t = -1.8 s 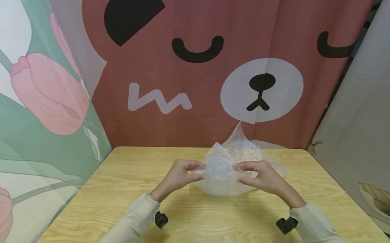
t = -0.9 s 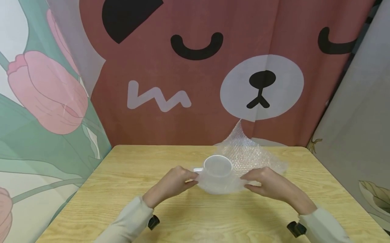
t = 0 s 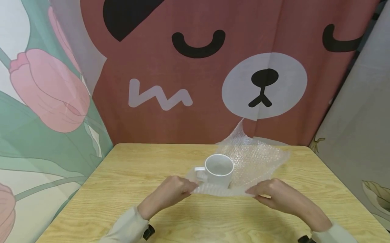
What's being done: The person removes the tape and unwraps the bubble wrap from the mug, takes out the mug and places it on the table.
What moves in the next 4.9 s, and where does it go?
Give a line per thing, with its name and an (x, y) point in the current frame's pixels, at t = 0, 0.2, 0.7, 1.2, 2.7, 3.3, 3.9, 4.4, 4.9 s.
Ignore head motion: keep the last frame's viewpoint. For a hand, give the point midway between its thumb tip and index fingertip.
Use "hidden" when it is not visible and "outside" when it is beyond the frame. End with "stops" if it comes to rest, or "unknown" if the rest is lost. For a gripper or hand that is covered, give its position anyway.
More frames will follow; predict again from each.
clear bubble wrap sheet: (241, 165) (241, 166) (241, 169) (241, 168) (243, 170) (243, 171) stops
left hand: (196, 193) (192, 197) (197, 202) (195, 188) (198, 166) (196, 168) (193, 169) (191, 171) (189, 174)
right hand: (253, 197) (254, 200) (255, 208) (254, 198) (241, 200) (241, 204) (241, 208) (241, 211) (242, 219)

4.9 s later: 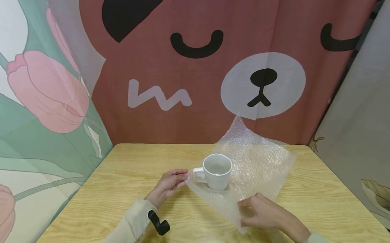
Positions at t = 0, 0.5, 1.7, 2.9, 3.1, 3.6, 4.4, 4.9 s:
clear bubble wrap sheet: (242, 173) (242, 174) (242, 175) (242, 175) (242, 175) (242, 176) (238, 179) (235, 183)
left hand: (189, 173) (192, 165) (197, 167) (188, 169) (187, 167) (193, 164) (177, 171) (173, 181)
right hand: (241, 218) (239, 220) (242, 209) (239, 214) (241, 213) (242, 204) (257, 192) (259, 194)

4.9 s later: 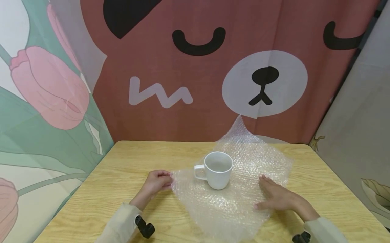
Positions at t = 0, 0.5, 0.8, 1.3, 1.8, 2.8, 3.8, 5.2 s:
left hand: (174, 178) (171, 186) (170, 187) (169, 181) (171, 166) (199, 163) (203, 167) (203, 170)
right hand: (260, 192) (261, 193) (261, 194) (261, 194) (256, 183) (246, 190) (246, 196) (246, 197)

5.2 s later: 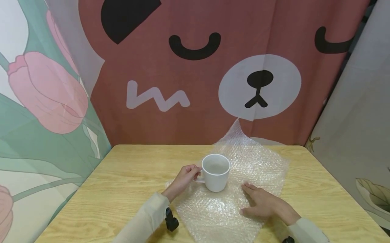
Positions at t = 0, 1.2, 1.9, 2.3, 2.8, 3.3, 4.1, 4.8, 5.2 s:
white ceramic mug: (216, 173) (215, 173) (211, 172) (207, 170) (200, 170) (192, 167) (175, 162) (162, 159) (156, 159)
left hand: (201, 173) (200, 172) (196, 171) (191, 167) (183, 168) (175, 166) (157, 163) (146, 161) (141, 161)

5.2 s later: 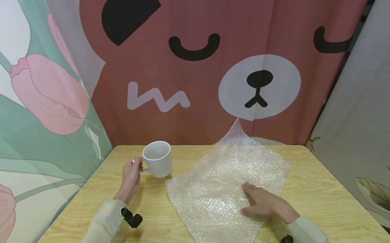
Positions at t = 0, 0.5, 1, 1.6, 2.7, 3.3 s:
white ceramic mug: (157, 159) (155, 161) (155, 162) (154, 163) (151, 167) (150, 169)
left hand: (142, 161) (140, 163) (141, 163) (140, 165) (137, 171) (135, 172)

